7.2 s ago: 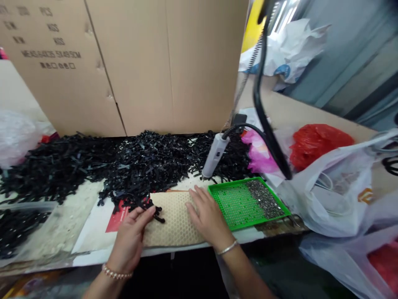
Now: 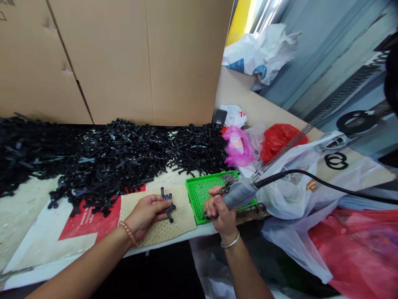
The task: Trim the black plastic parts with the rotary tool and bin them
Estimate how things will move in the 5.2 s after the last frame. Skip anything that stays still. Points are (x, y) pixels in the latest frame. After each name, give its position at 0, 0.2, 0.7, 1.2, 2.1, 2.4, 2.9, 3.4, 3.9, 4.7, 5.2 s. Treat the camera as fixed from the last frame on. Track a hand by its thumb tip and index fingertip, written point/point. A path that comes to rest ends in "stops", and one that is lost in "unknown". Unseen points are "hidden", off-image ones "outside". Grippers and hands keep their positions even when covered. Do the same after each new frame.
grey corded rotary tool: (235, 196) (233, 197) (232, 196) (231, 196) (248, 187) (203, 163) (198, 164) stops
right hand: (217, 195)/(212, 194) (215, 195)/(210, 195) (213, 195)/(210, 194) (212, 195)/(209, 194) (223, 183)/(217, 179) (190, 160)/(186, 161) (182, 162)/(180, 163) (181, 164)/(180, 164) (180, 164)/(179, 165) stops

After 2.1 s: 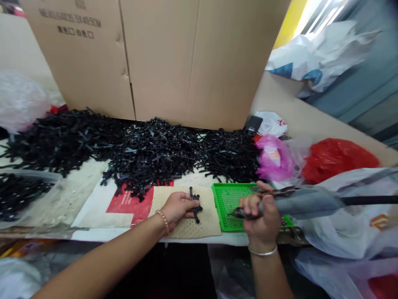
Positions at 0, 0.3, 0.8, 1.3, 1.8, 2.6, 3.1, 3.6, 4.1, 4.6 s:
grey corded rotary tool: (295, 204) (244, 171) (238, 171) (236, 172) stops
right hand: (263, 194)/(255, 189) (229, 165)/(222, 165) (220, 165)/(215, 166) (218, 167)/(214, 167) (217, 167)/(213, 167) stops

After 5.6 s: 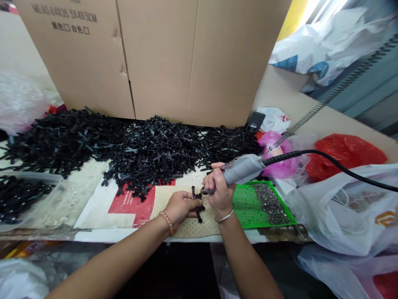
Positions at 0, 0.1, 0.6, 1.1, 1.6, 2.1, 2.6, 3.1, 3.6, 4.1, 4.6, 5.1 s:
grey corded rotary tool: (235, 172) (235, 172) (232, 172) (250, 172) (264, 168) (238, 164) (238, 164) (238, 164) (238, 164) (238, 164) (222, 151) (248, 164)
right hand: (217, 170)/(215, 168) (216, 170)/(214, 168) (214, 169)/(212, 168) (225, 168)/(223, 165) (230, 196)/(226, 185) (229, 200)/(219, 194) (233, 209)/(219, 200) (237, 211)/(223, 201) (233, 209)/(222, 198) (232, 210)/(219, 199) (213, 173)/(221, 150) (235, 167)/(231, 160)

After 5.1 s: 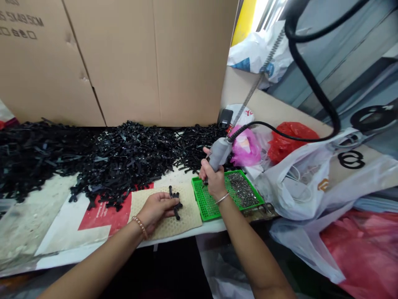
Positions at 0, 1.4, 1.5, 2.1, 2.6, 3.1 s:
grey corded rotary tool: (217, 157) (205, 162) (205, 162) (205, 155) (200, 158) (200, 158)
right hand: (202, 161)/(200, 155) (191, 169)/(190, 169) (192, 169)/(190, 168) (186, 158)/(182, 157) (180, 161)/(179, 160) (180, 162)/(178, 161)

